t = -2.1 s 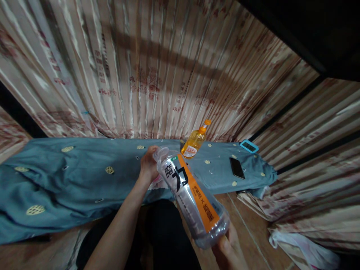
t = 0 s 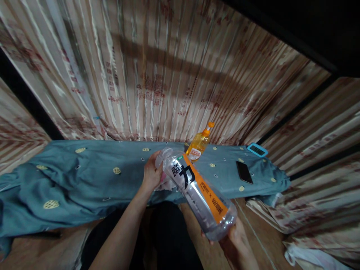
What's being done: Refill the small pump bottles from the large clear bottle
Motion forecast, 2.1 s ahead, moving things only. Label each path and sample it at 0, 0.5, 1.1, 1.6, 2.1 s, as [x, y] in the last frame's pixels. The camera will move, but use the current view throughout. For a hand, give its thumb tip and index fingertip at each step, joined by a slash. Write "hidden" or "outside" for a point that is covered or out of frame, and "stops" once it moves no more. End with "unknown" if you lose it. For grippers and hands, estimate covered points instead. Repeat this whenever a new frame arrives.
right hand: [230, 225]/[215, 205] [224, 229]/[216, 205] [222, 231]/[217, 209] [218, 233]/[217, 209] [230, 230]/[220, 211]

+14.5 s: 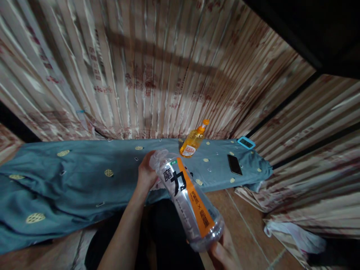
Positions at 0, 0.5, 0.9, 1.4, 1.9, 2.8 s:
right hand: [213, 241]/[204, 215] [213, 240]/[205, 217] [210, 243]/[204, 217] [210, 244]/[204, 215] [209, 247]/[200, 211] [211, 244]/[200, 210]

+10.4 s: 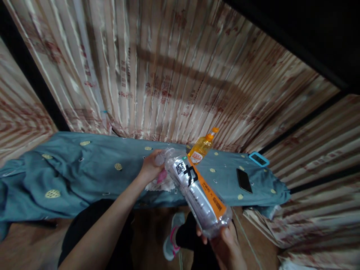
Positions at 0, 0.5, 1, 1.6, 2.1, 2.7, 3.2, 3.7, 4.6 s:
right hand: [221, 224]/[208, 212] [225, 221]/[209, 212] [227, 222]/[215, 209] [229, 227]/[213, 207] [229, 229]/[211, 215] [223, 235]/[211, 219] [225, 234]/[212, 219] [226, 236]/[214, 212] [226, 235]/[215, 219]

